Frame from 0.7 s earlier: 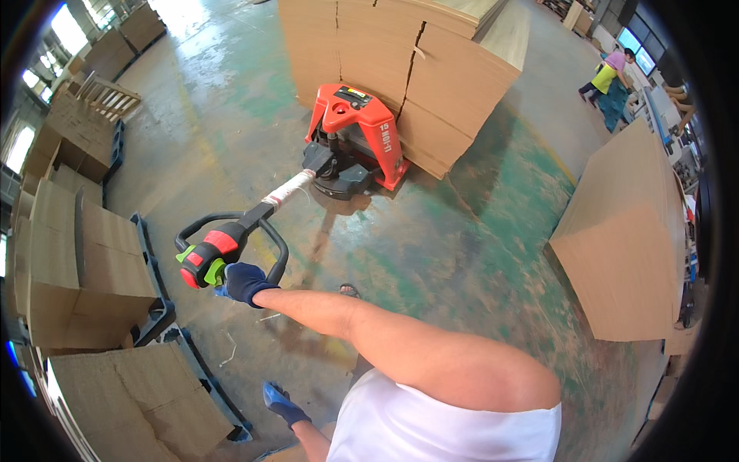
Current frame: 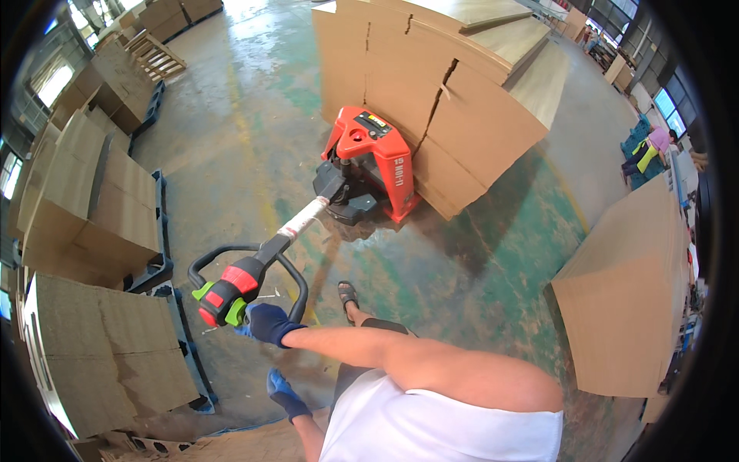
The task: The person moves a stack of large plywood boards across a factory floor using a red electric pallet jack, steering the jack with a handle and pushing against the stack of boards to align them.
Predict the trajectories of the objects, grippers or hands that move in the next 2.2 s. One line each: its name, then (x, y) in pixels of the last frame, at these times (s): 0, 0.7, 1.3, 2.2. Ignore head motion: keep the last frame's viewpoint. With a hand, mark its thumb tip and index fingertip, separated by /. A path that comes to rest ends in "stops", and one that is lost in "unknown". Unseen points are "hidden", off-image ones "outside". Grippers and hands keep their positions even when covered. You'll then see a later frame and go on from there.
red electric pallet jack: (364, 162) (394, 152) (392, 159) (489, 133)
stack of plywood boards: (436, 87) (459, 79) (495, 68) (520, 65)
left hand: (273, 372)/(272, 368) (237, 301)/(249, 287) (227, 287)/(218, 287) (504, 160)/(485, 153)
right hand: (238, 329)/(251, 319) (307, 308)/(289, 291) (541, 110)/(533, 112) (533, 118)/(523, 120)

